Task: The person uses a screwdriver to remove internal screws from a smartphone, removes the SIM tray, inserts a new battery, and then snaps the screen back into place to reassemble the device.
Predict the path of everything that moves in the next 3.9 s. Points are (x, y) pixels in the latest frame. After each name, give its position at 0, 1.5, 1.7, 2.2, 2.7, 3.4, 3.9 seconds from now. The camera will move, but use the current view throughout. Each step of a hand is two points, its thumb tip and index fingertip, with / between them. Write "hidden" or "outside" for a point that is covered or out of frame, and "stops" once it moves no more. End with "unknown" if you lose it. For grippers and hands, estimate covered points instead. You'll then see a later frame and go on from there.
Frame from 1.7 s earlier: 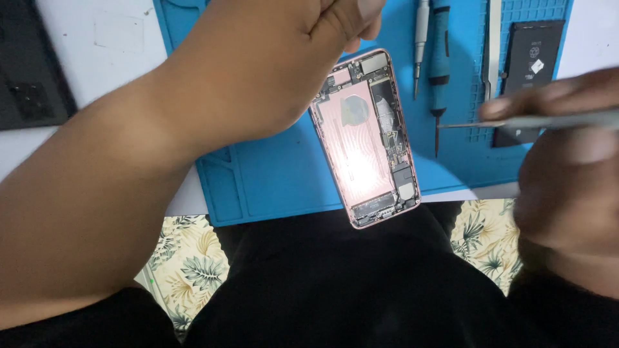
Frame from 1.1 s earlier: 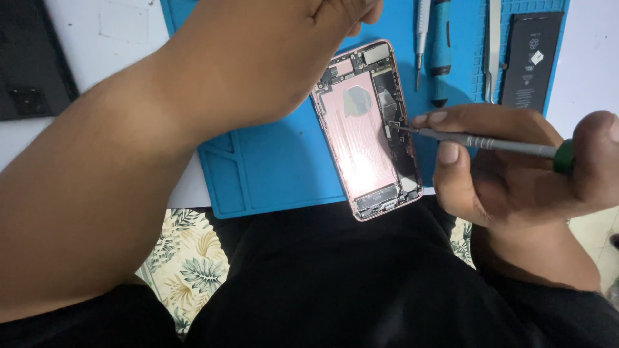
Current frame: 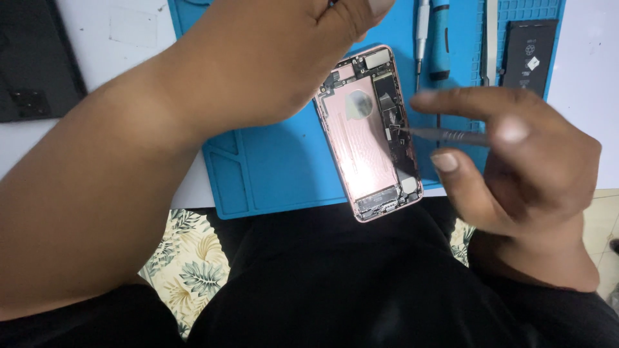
silver screwdriver with green cap: (464, 138) (546, 4) (552, 5) (556, 9) (546, 10) (541, 13) (540, 14)
left hand: (326, 18)/outside outside/(377, 36) outside/(385, 47) outside/(381, 65) outside/(394, 62) (403, 4)/(395, 67) (402, 1)/(392, 68)
right hand: (447, 151)/(498, 122) (568, 10)/outside (578, 4)/outside (574, 1)/outside (555, 4)/(509, 6) (526, 7)/(495, 13) (526, 20)/(504, 2)

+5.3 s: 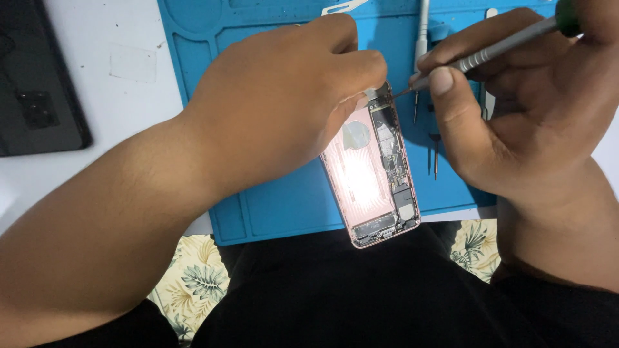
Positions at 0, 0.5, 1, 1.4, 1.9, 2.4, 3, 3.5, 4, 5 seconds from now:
silver screwdriver with green cap: (491, 53) (460, 88) (443, 93) (459, 87) (443, 97) (433, 100) (433, 104) (453, 100) (443, 93) (505, 79)
left hand: (360, 91)/(354, 89) (360, 91)/(354, 92) (337, 35)/(342, 38) (328, 7)/(330, 6) (328, 1)/(313, 13) (328, 5)/(311, 8) (340, 28)/(336, 13) (358, 125)/(349, 123) (344, 131)/(363, 110) (347, 116)/(358, 109)
right hand: (434, 79)/outside (445, 118)/(493, 39) (430, 117)/(460, 61) (450, 111)/(490, 26) (427, 132)/(457, 62) (417, 106)/(448, 73) (435, 98)/(443, 82) (405, 114)/(456, 58) (405, 121)/(446, 62) (446, 80)/outside

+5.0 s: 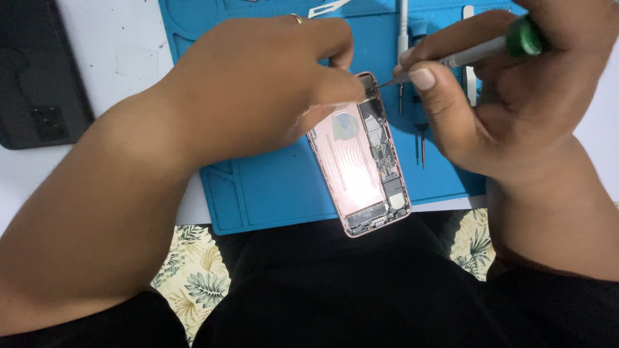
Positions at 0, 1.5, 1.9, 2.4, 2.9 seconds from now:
silver screwdriver with green cap: (464, 58) (374, 78) (359, 99) (327, 114) (322, 117)
left hand: (333, 107)/(342, 99) (292, 78)/(266, 101) (303, 87)/(285, 98) (284, 76)/(285, 100) (298, 77)/(291, 98)
right hand: (416, 64)/outside (351, 97)/(405, 12) (340, 124)/(374, 50) (336, 133)/(329, 86) (321, 141)/(339, 103)

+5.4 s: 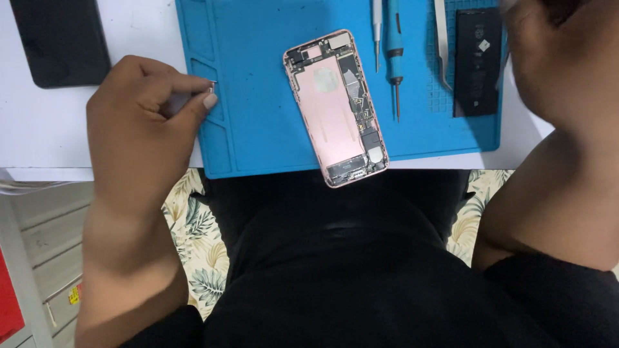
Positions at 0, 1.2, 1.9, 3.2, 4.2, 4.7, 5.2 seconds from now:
small pink SIM tray: (212, 88) hidden (359, 94) (368, 99) (406, 72) (406, 76) (396, 77)
left hand: (210, 94)/(209, 81) (311, 109)/(306, 84) (353, 97)/(340, 43) (371, 103)/(351, 37) (410, 82)/(399, 73) (401, 79)/(397, 95) (391, 76)/(384, 87)
right hand: outside/(548, 44) (390, 91)/(400, 76) (363, 99)/(370, 101) (372, 102)/(373, 95) (420, 71)/(419, 67) (414, 76)/(419, 73) (403, 79)/(402, 75)

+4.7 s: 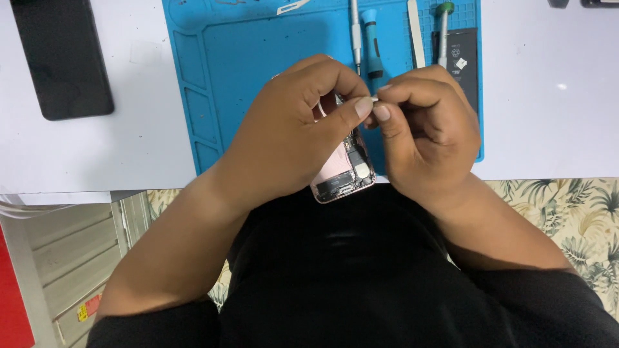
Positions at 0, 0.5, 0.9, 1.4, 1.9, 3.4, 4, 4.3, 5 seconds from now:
small pink SIM tray: (373, 100) (366, 101) (367, 108) (370, 109) (373, 108) (374, 112) (376, 110) (373, 110) (381, 110)
left hand: (367, 103)/(366, 117) (359, 100)/(354, 110) (357, 108)/(354, 122) (364, 114)/(359, 129) (371, 110)/(359, 123) (367, 117)/(365, 128) (367, 112)/(366, 126) (362, 115)/(361, 116) (363, 117)/(386, 122)
right hand: (382, 99)/(386, 96) (372, 102)/(372, 98) (370, 105)/(373, 107) (373, 106)/(376, 111) (380, 108)/(378, 107) (377, 110)/(385, 113) (378, 116)/(387, 103) (374, 112)/(382, 106) (380, 109)/(394, 109)

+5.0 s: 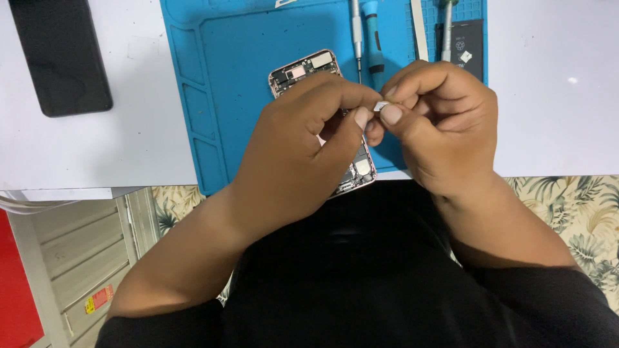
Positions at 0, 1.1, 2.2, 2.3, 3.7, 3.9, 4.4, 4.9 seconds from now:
small pink SIM tray: (380, 106) (367, 100) (370, 109) (369, 110) (372, 99) (395, 80) (388, 77) (364, 93)
left hand: (361, 113)/(386, 118) (359, 97)/(366, 116) (360, 100)/(373, 88) (364, 104)/(378, 88) (357, 101)/(371, 105) (355, 124)/(324, 47) (369, 182)/(356, 115) (356, 181)/(343, 128)
right hand: (380, 105)/(394, 105) (372, 103)/(373, 103) (372, 105)/(385, 98) (374, 106)/(387, 97) (375, 98)/(376, 98) (399, 81)/(400, 82) (395, 75)/(390, 76) (374, 90)/(363, 89)

